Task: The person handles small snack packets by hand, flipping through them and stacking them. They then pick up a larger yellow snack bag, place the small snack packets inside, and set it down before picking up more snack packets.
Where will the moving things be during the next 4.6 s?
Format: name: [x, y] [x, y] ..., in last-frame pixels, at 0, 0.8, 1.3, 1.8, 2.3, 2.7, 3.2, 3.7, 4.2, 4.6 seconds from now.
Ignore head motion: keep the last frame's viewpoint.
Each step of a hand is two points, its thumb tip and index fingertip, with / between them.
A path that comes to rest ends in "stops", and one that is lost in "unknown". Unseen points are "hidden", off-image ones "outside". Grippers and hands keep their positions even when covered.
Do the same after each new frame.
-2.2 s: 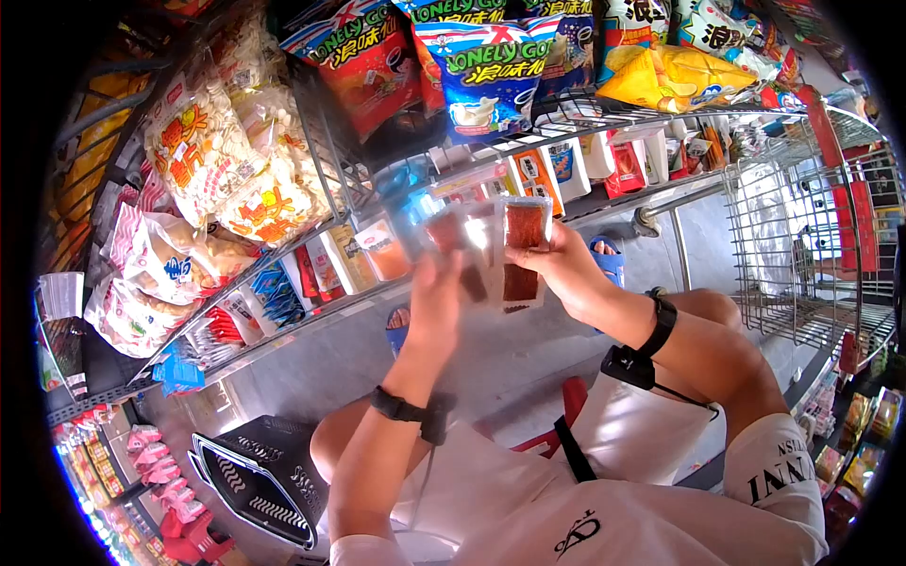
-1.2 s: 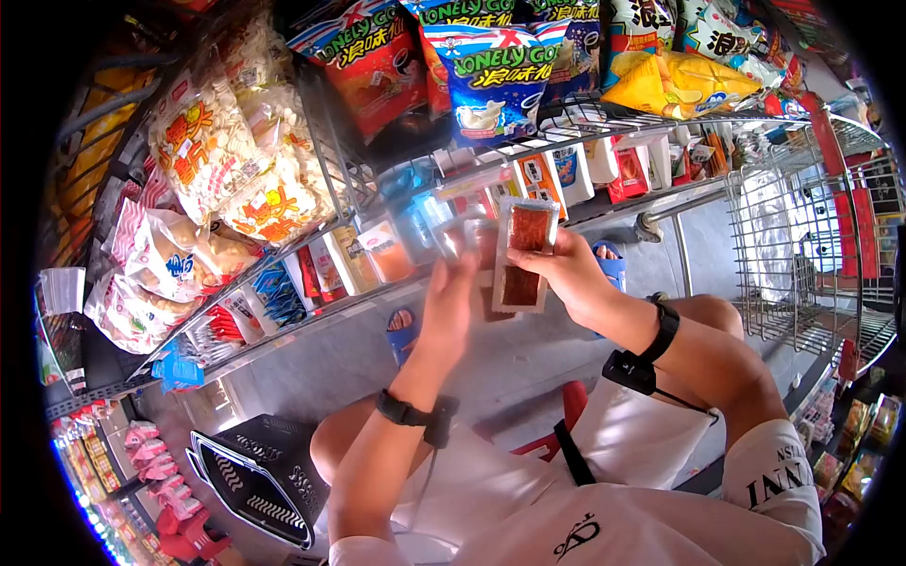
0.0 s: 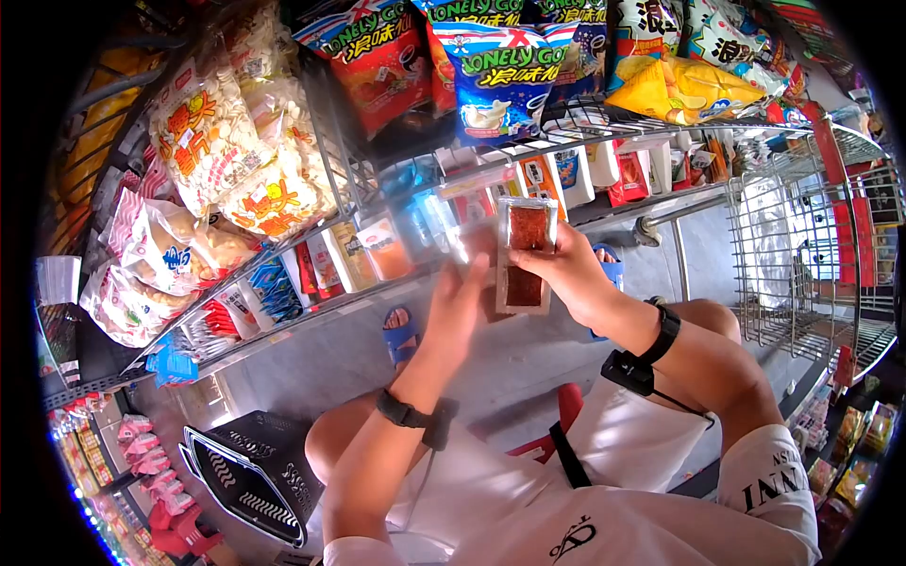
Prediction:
stack of small yellow snack packets: [478, 263] [498, 274] [469, 256] [455, 263] [475, 254] [480, 254] [486, 247] [481, 249] [503, 255] [502, 262]
left hand: [476, 252]/[481, 241] [467, 251]/[474, 247] [416, 237]/[453, 222] [403, 225]/[453, 226] [433, 231]/[461, 227] [412, 227]/[481, 198] [514, 264]/[486, 212] [495, 238]/[478, 213] [503, 275]/[485, 203] [491, 274]/[493, 243]
right hand: [515, 248]/[519, 231] [507, 264]/[508, 234] [479, 308]/[490, 266] [486, 327]/[513, 282] [502, 315]/[513, 272] [519, 304]/[525, 250] [527, 282]/[522, 246] [525, 280]/[521, 238] [547, 262]/[547, 240] [542, 261]/[545, 237]

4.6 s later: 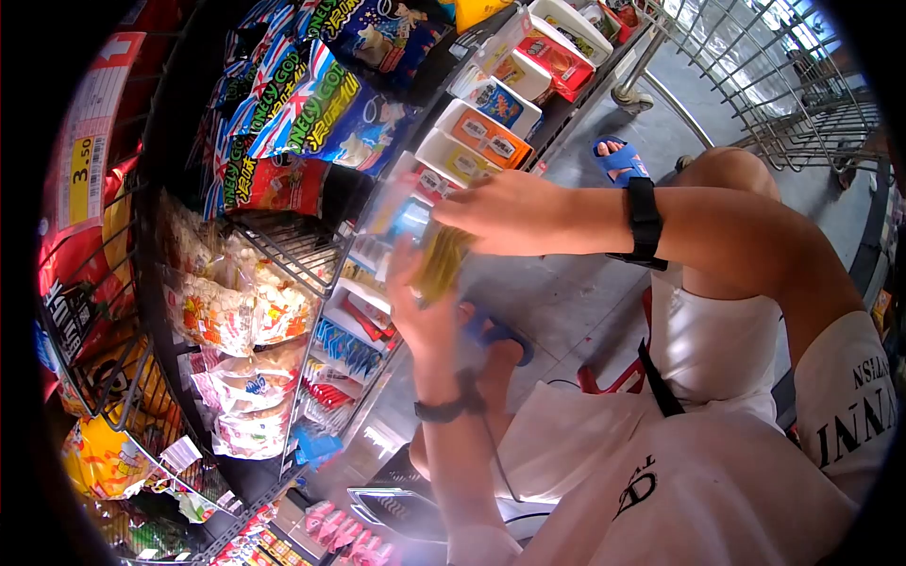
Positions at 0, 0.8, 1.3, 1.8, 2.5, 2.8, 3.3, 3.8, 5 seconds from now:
stack of small yellow snack packets: [439, 259] [430, 272] [447, 283] [443, 278] [441, 276] [447, 277] [461, 278] [465, 273] [443, 269]
left hand: [448, 268]/[419, 252] [436, 278]/[403, 246] [449, 292]/[432, 265] [444, 280]/[419, 248] [457, 262]/[413, 241] [460, 281]/[426, 255] [475, 292]/[444, 260] [484, 300]/[453, 255] [433, 277]/[440, 260]
right hand: [474, 234]/[458, 214] [466, 233]/[425, 221] [492, 247]/[469, 236] [481, 235]/[459, 228] [466, 241]/[447, 228] [482, 238]/[457, 227] [502, 248]/[478, 236] [501, 248]/[498, 238] [449, 257]/[478, 259]

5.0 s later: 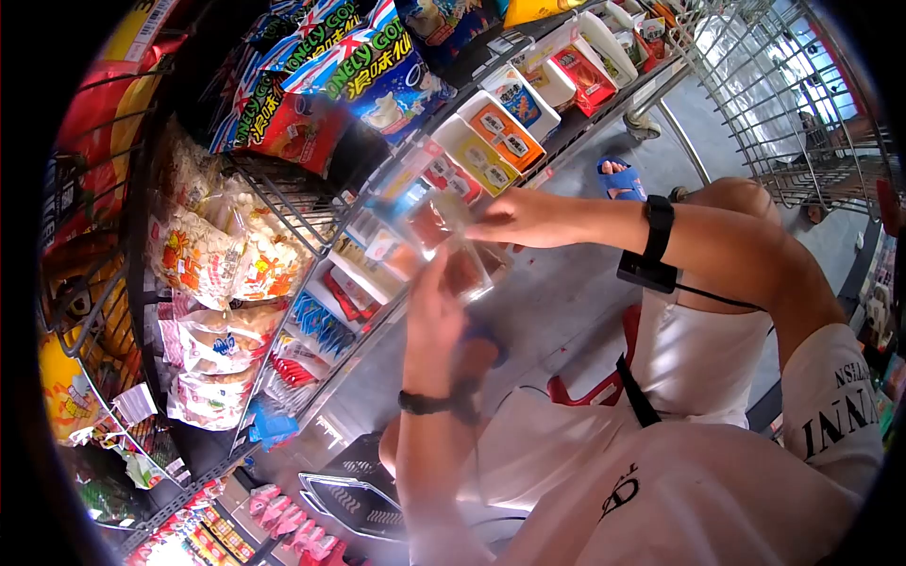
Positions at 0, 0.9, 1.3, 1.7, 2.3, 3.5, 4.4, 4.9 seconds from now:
stack of small yellow snack packets: [453, 245] [446, 236] [437, 232] [430, 253] [418, 262] [428, 236] [452, 234] [449, 233]
left hand: [441, 252]/[449, 237] [436, 252]/[456, 239] [465, 261]/[476, 229] [446, 264]/[454, 240] [456, 265]/[450, 244] [413, 262]/[401, 235] [428, 251]/[426, 226] [436, 242]/[444, 226]
right hand: [466, 231]/[490, 240] [475, 244]/[493, 229] [477, 251]/[477, 221] [481, 262]/[474, 240] [486, 269]/[471, 245] [478, 238]/[490, 222] [485, 221]/[493, 209] [482, 225]/[492, 213]

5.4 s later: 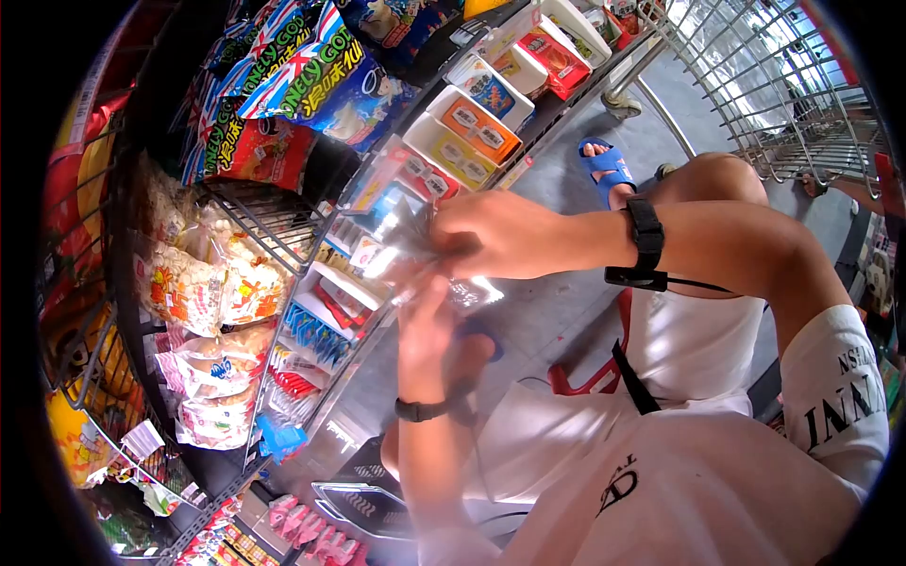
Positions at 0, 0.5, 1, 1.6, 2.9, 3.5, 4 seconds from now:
stack of small yellow snack packets: [420, 258] [420, 251] [419, 233] [418, 284] [308, 344] [342, 314] [442, 271]
small yellow snack packet: hidden hidden hidden hidden hidden [451, 166] [447, 212]
left hand: [435, 274]/[434, 243] [388, 261]/[418, 238] [403, 255]/[436, 233] [402, 275]/[412, 250] [283, 344]/[286, 318] [320, 302]/[330, 292] [451, 263]/[446, 242]
right hand: [455, 266]/[456, 247] [442, 293]/[450, 244] [477, 266]/[455, 232] [471, 284]/[446, 259] [462, 165]/[473, 153] [448, 171]/[457, 158] [462, 240]/[453, 207]

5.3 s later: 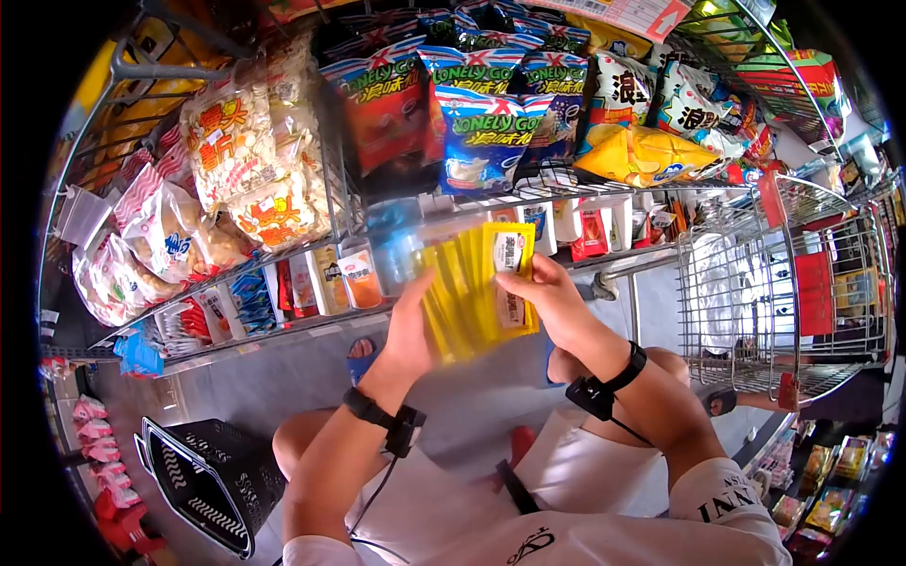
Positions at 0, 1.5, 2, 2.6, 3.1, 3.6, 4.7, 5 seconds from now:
stack of small yellow snack packets: [464, 293] [454, 296] [461, 298] [454, 295] [450, 284] [454, 288] [441, 306] [451, 318]
left hand: [429, 264]/[466, 258] [449, 287]/[455, 275] [453, 279]/[464, 280] [445, 282]/[469, 287] [463, 282]/[463, 274] [454, 286]/[453, 278] [444, 284]/[450, 286] [449, 292]/[448, 296]
right hand: [500, 276]/[498, 260] [466, 299]/[465, 295] [471, 301]/[467, 292] [469, 325]/[479, 281] [469, 326]/[480, 282] [471, 298]/[478, 271] [479, 305]/[469, 272] [489, 270]/[483, 264]

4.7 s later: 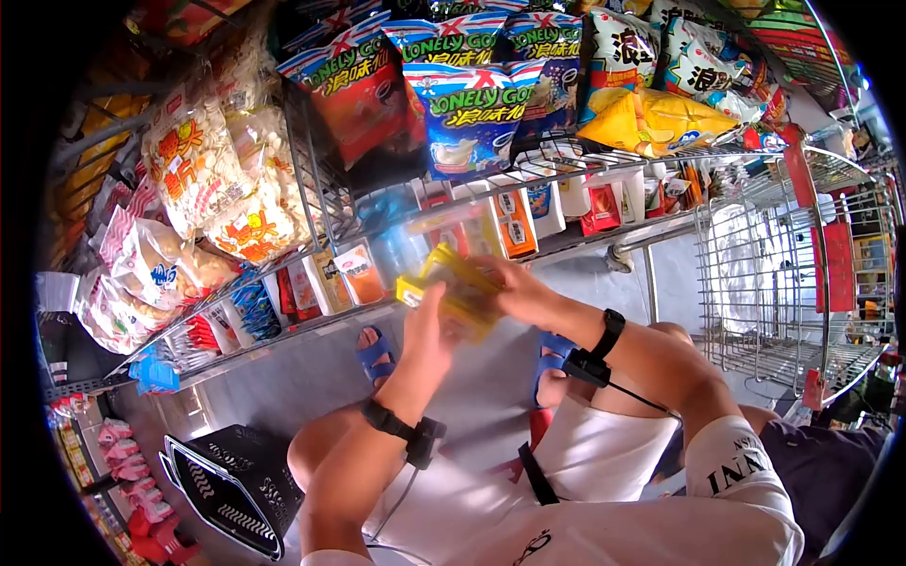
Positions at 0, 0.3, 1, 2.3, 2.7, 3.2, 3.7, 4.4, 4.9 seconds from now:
stack of small yellow snack packets: [442, 303] [453, 315] [445, 326] [401, 323] [393, 320] [396, 321] [402, 319] [413, 279] [432, 275]
small bunch of yellow snack packets: [464, 276] [485, 256] [486, 235] [482, 236] [481, 228] stops
left hand: [442, 281]/[450, 280] [448, 289]/[449, 292] [441, 304]/[440, 304] [392, 298]/[394, 293] [385, 297]/[391, 293] [385, 299]/[394, 293] [394, 292]/[399, 283] [416, 263]/[413, 255] [421, 264]/[418, 257]
right hand: [482, 298]/[470, 262] [490, 259]/[484, 252] [493, 241]/[488, 226] [496, 262]/[497, 257] [489, 254]/[485, 249] [487, 267]/[476, 262] [481, 265]/[475, 253] [434, 267]/[436, 269] [458, 266]/[459, 259]

